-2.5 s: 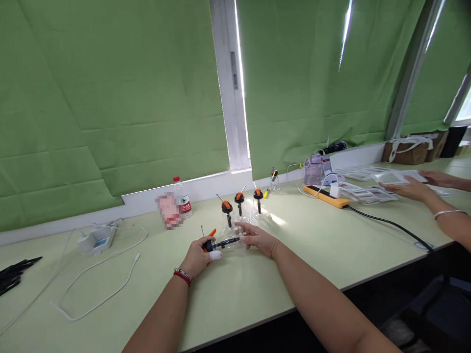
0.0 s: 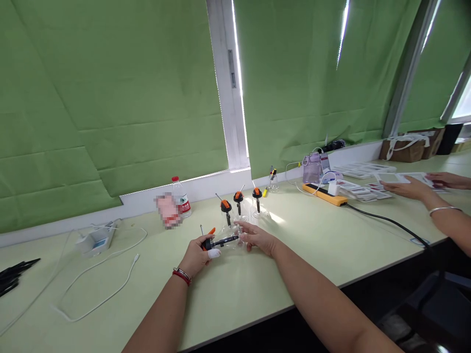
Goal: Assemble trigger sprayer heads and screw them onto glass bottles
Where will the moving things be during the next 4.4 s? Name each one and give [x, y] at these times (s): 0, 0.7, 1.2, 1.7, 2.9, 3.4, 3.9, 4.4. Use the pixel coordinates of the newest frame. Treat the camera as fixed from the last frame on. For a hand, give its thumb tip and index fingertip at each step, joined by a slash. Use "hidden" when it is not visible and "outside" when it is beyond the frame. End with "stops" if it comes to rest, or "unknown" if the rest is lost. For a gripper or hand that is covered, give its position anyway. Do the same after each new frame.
black and orange trigger sprayer head: [208, 244] [208, 244] [209, 244] [209, 245] [208, 246] [208, 245] [203, 235] [204, 228]
clear glass bottle: [230, 240] [231, 241] [232, 241] [232, 242] [231, 242] [232, 241] [228, 244] [214, 249]
black plastic pump cylinder: [230, 238] [231, 239] [231, 239] [231, 240] [231, 240] [231, 240] [225, 241] [210, 245]
left hand: [221, 251]/[216, 237] [222, 252]/[217, 239] [222, 253]/[217, 240] [223, 254]/[216, 241] [223, 255]/[217, 241] [222, 253]/[216, 238] [215, 243]/[198, 221] [216, 242]/[209, 228]
right hand: [240, 235]/[235, 222] [239, 232]/[236, 226] [239, 231]/[235, 227] [239, 231]/[236, 227] [238, 232]/[236, 227] [239, 231]/[235, 228] [236, 244]/[232, 230] [225, 266]/[222, 242]

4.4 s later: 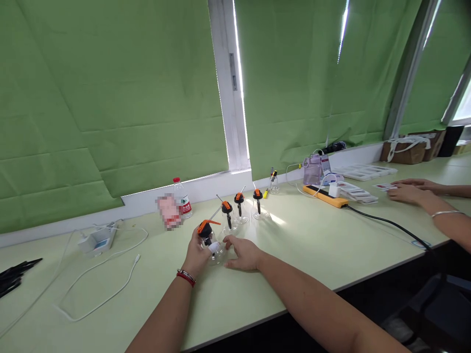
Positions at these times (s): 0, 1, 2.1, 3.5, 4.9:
black and orange trigger sprayer head: [205, 229] [202, 234] [209, 245] [206, 244] [201, 243]
clear glass bottle: [215, 250] [208, 261] [207, 274] [206, 274] [205, 270]
black plastic pump cylinder: [211, 246] [205, 258] [206, 268] [205, 268] [203, 265]
left hand: [218, 244]/[210, 229] [208, 237]/[202, 227] [213, 241]/[211, 242] [210, 240]/[209, 242] [205, 238]/[203, 240]
right hand: [226, 267]/[223, 243] [230, 238]/[230, 233] [232, 233]/[235, 238] [233, 239]/[234, 237] [234, 241]/[232, 239]

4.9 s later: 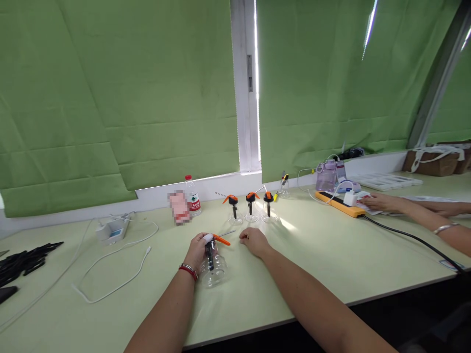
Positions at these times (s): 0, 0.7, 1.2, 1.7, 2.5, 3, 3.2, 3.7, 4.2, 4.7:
clear glass bottle: [213, 268] [231, 240] [234, 243] [234, 241] [233, 240] [236, 241] [235, 238] [234, 237] [239, 231] [257, 213]
black plastic pump cylinder: [211, 262] [227, 238] [234, 241] [232, 239] [232, 239] [234, 240] [233, 236] [231, 236] [233, 233] [220, 224]
left hand: [214, 235]/[212, 237] [208, 227]/[207, 228] [213, 229]/[215, 239] [211, 228]/[214, 238] [211, 228]/[214, 238] [214, 229]/[215, 240] [213, 228]/[216, 237] [211, 230]/[216, 241] [218, 232]/[219, 240] [205, 229]/[208, 236]
right hand: [242, 242]/[240, 240] [241, 228]/[235, 241] [240, 238]/[236, 231] [241, 239]/[236, 223] [240, 243]/[236, 224] [239, 255]/[233, 225] [240, 236]/[238, 218] [246, 247]/[232, 225] [248, 233]/[233, 220] [260, 221]/[268, 203]

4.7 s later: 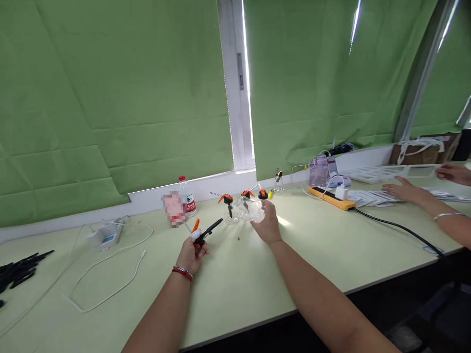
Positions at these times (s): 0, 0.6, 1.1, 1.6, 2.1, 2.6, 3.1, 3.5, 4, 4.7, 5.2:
black and orange trigger sprayer head: [199, 239] [205, 241] [206, 242] [211, 242] [213, 229] [217, 239] [222, 243] stops
clear glass bottle: [252, 211] [280, 209] stops
black plastic pump cylinder: [216, 225] [224, 229] [224, 230] [227, 235] [230, 230] [233, 237] stops
left hand: [200, 230]/[203, 237] [209, 237]/[208, 237] [210, 234]/[210, 237] [214, 233]/[215, 237] [218, 237]/[213, 222] [223, 240]/[220, 236] [226, 243]/[222, 252] stops
right hand: [255, 219]/[262, 201] [274, 226]/[290, 216] [270, 215]/[298, 203] [235, 234]/[227, 233] [237, 230]/[232, 233] [240, 239]/[237, 240] [239, 240]/[233, 235] stops

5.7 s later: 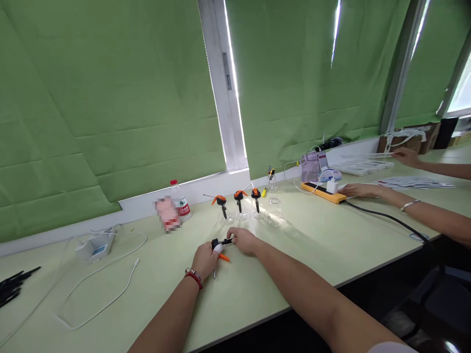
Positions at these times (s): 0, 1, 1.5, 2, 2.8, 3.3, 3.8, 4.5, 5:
black plastic pump cylinder: [227, 241] [227, 241] [227, 240] [228, 240] [228, 240] [227, 239] [237, 234] [244, 231] [249, 228]
right hand: [234, 240]/[228, 238] [233, 240]/[229, 239] [234, 241]/[229, 238] [234, 239]/[229, 237] [232, 241]/[228, 240] [233, 240]/[229, 237] [241, 235]/[238, 234] [245, 226]/[246, 229] [252, 222]/[252, 225]

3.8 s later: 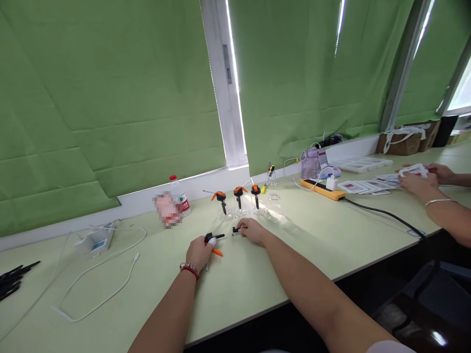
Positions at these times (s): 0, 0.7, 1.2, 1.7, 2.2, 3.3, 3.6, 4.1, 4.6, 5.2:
black plastic pump cylinder: [236, 229] [243, 227] [249, 224] [249, 222] [243, 231] hidden hidden [250, 231] stops
left hand: [214, 238]/[209, 246] [212, 237]/[208, 245] [213, 238]/[208, 246] [213, 238]/[208, 246] [213, 238]/[208, 246] [209, 240]/[205, 246] [210, 242]/[205, 246] [212, 245]/[212, 244] [211, 246]/[213, 238] [217, 251]/[221, 242]
right hand: [241, 231]/[238, 230] [245, 222]/[246, 225] [251, 218]/[251, 221] [252, 218]/[252, 219] [246, 235]/[248, 229] [236, 232]/[228, 231] [236, 235]/[228, 238] [226, 238]/[223, 242] [220, 242]/[223, 247] [220, 239]/[223, 243]

